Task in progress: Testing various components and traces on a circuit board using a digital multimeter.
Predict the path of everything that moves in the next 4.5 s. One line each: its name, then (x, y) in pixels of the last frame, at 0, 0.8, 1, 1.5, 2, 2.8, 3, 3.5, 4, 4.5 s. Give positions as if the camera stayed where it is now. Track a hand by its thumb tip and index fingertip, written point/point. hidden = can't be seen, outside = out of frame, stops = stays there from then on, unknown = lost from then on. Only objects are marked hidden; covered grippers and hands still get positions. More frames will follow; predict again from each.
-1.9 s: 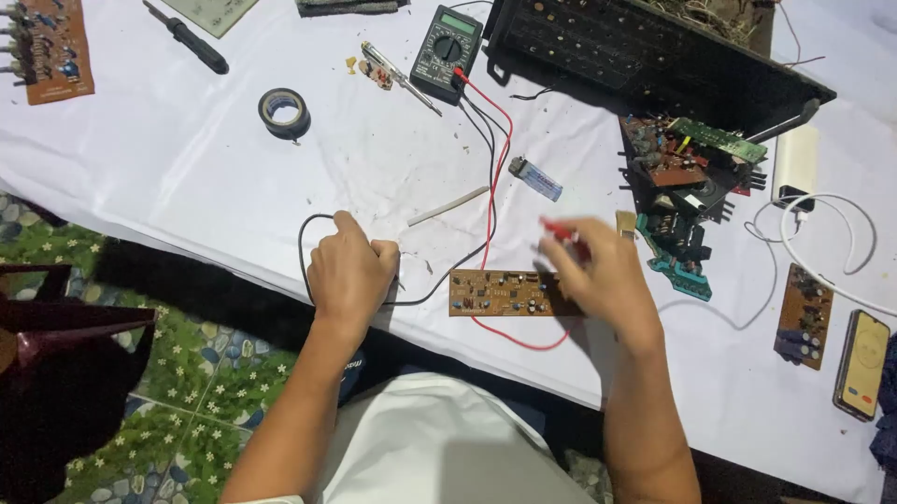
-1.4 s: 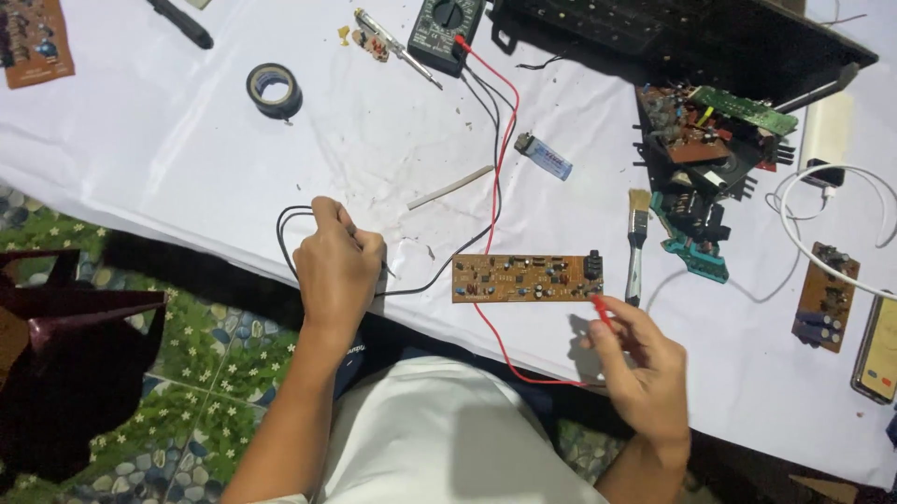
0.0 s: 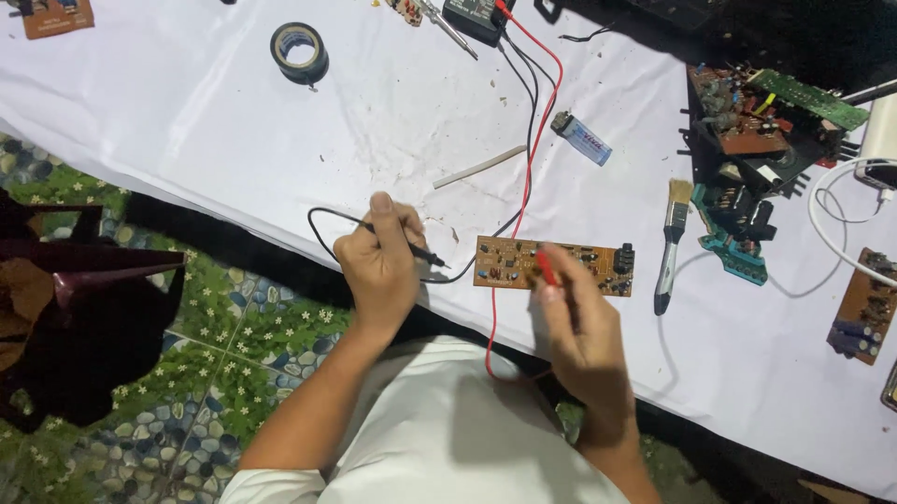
red multimeter probe: (551, 277) (587, 271) (558, 276) (519, 291) (521, 287) (521, 283) stops
black multimeter probe: (409, 246) (414, 230) (420, 232) (424, 236) (430, 236) stops
left hand: (378, 195)/(423, 243) (419, 197)/(425, 231) (435, 198)/(437, 234) (444, 204)/(445, 240) (450, 203)/(450, 239) (449, 202)/(451, 240) (448, 203)/(447, 242) stops
right hand: (554, 290)/(544, 249) (579, 303)/(577, 246) (543, 274)/(529, 262) (510, 279)/(515, 279) (509, 273)/(513, 276) (503, 269)/(508, 272) (505, 269)/(509, 271) (509, 267)/(512, 271) stops

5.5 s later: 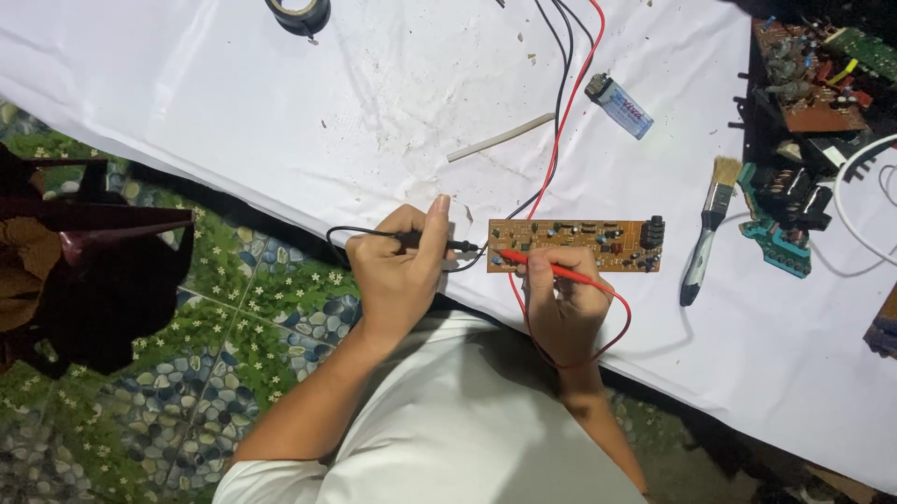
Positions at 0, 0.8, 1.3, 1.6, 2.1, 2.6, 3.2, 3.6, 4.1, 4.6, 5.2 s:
red multimeter probe: (547, 267) (551, 264) (551, 263) (552, 265) (540, 297) (537, 297) (541, 300) (559, 296) (550, 295) stops
black multimeter probe: (432, 242) (440, 244) (439, 244) (439, 248) (439, 250) (442, 250) (443, 252) (449, 254) (460, 257) (458, 246) (459, 236)
left hand: (451, 205)/(450, 251) (459, 213)/(459, 250) (456, 214)/(458, 252) (458, 216)/(459, 255) (459, 220)/(458, 260) (462, 221)/(460, 259) (461, 221)/(460, 261) (467, 222)/(466, 261) (483, 222)/(481, 261) (480, 214)/(474, 255) (481, 201)/(468, 248)
right hand: (542, 251)/(534, 261) (541, 247)/(535, 257) (542, 248)/(535, 257) (542, 249)/(533, 261) (524, 285)/(528, 286) (521, 289)/(523, 280) (524, 288)/(526, 286) (557, 284)/(549, 287) (546, 286)/(541, 281) (544, 290)/(542, 287) (536, 292)/(540, 287)

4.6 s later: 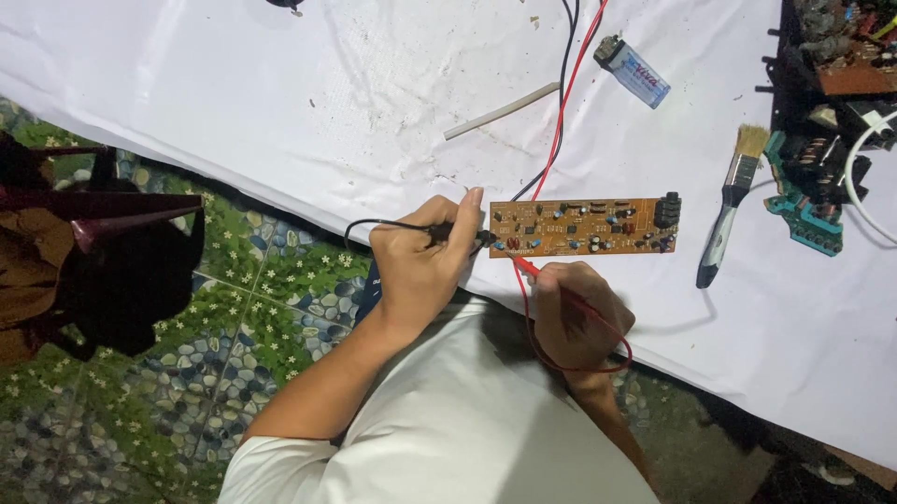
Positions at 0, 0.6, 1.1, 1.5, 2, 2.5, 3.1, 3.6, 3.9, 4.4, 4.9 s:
red multimeter probe: (554, 286) (551, 283) (551, 281) (551, 281) (558, 280) (557, 278) (556, 279) (557, 277) (575, 270) (554, 241) (549, 242)
black multimeter probe: (454, 232) (454, 221) (459, 219) (458, 217) (463, 216) (465, 214) (464, 218) (464, 217) (460, 211) (462, 208) (457, 194)
left hand: (477, 198)/(471, 242) (477, 183)/(465, 234) (481, 183)/(467, 233) (482, 181)/(469, 234) (487, 180)/(474, 232) (491, 179)/(477, 229) (487, 181)/(473, 232) (487, 182)/(474, 231) (485, 176)/(474, 226) (489, 168)/(485, 214) (480, 152)/(477, 199)
right hand: (547, 277)/(544, 274) (539, 279)/(542, 274) (535, 276)/(536, 279) (535, 277)/(538, 279) (542, 267)/(545, 273) (543, 271)/(544, 274) (547, 274)/(548, 272) (543, 273)/(542, 271) (567, 260)/(569, 260) (544, 229)/(542, 235) (533, 230)/(534, 242)

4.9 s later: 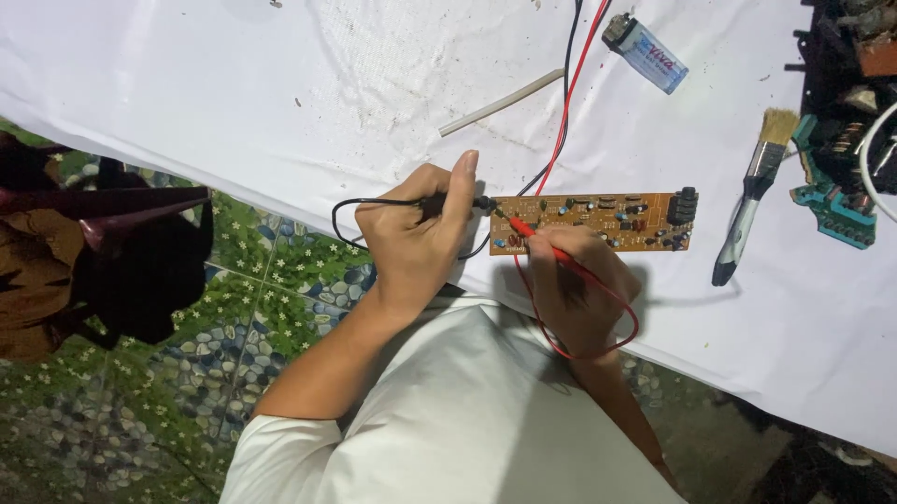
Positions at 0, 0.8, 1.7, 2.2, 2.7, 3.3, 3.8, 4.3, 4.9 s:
black multimeter probe: (448, 204) (448, 201) (462, 197) (465, 192) (466, 194) (468, 196) (469, 196) (472, 196) (475, 189)
left hand: (472, 159)/(471, 208) (470, 156)/(465, 210) (485, 156)/(478, 207) (490, 151)/(475, 207) (493, 152)/(482, 205) (496, 156)/(482, 210) (496, 157)/(483, 211) (500, 157)/(487, 211) (506, 149)/(494, 204)
right hand: (534, 237)/(535, 248) (537, 236)/(534, 241) (544, 239)/(543, 251) (547, 241)/(544, 251) (544, 241)/(547, 250) (546, 245)/(551, 245) (548, 240)/(549, 243) (554, 243)/(556, 245) (557, 234)/(561, 241)

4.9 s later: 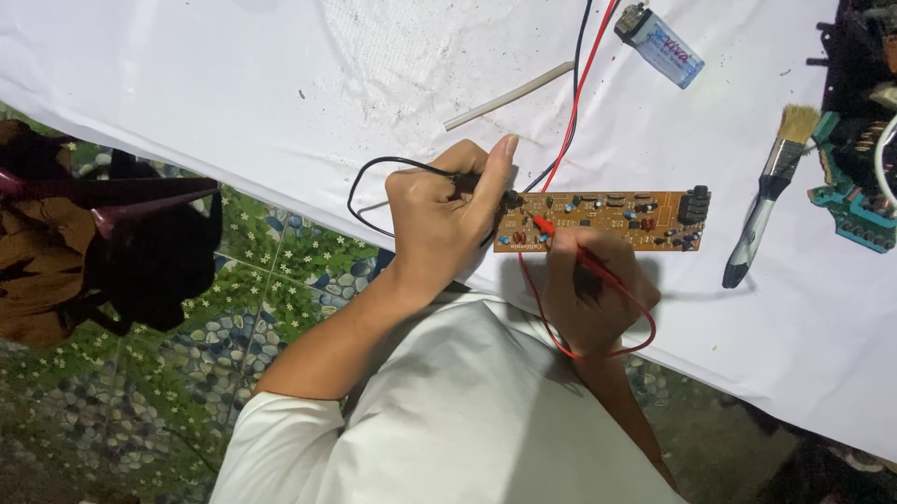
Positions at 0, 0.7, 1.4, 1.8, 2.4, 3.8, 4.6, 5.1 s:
red multimeter probe: (573, 248) (580, 248) (584, 248) (585, 247) (584, 251) (585, 250) (595, 241) (599, 236)
black multimeter probe: (478, 186) (481, 184) (487, 185) (488, 184) (490, 183) (497, 180) stops
left hand: (510, 145)/(497, 201) (512, 144)/(499, 203) (521, 144)/(503, 200) (521, 143)/(504, 199) (525, 143)/(507, 198) (532, 141)/(513, 197) stops
right hand: (562, 232)/(566, 240) (568, 232)/(573, 238) (577, 236)/(582, 237) (579, 235)/(581, 236) (578, 239)/(577, 241) (579, 240)/(582, 239) (591, 223)/(581, 228) (603, 214)/(589, 223)

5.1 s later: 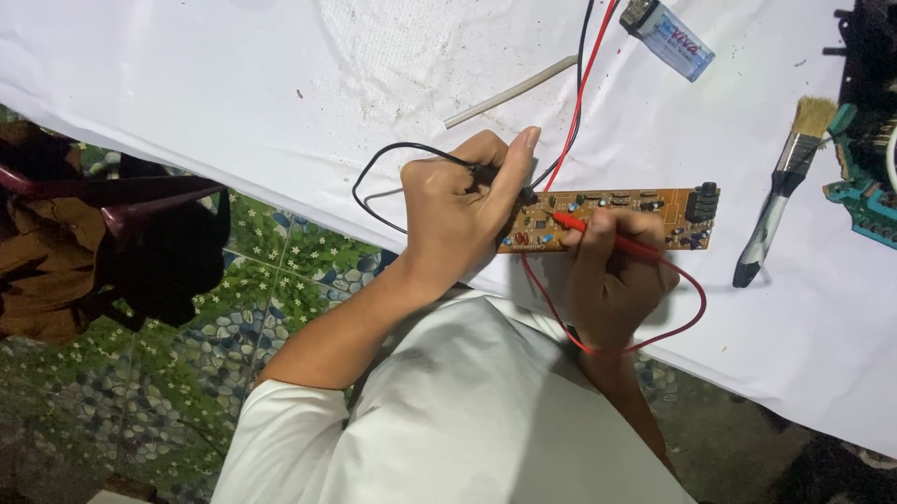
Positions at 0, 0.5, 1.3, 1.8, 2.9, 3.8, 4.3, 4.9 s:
black multimeter probe: (495, 178) (500, 175) (502, 179) (511, 175) (540, 157) (606, 119) (608, 122) (614, 120)
left hand: (532, 141)/(512, 199) (536, 134)/(514, 193) (538, 137)/(520, 195) (547, 137)/(523, 194) (579, 129)/(541, 175) (633, 111)/(579, 140) (634, 115)/(573, 146) (636, 115)/(581, 145)
right hand: (606, 214)/(592, 223) (607, 216)/(594, 219) (611, 221)/(603, 223) (609, 214)/(601, 220) (618, 224)/(605, 230) stops

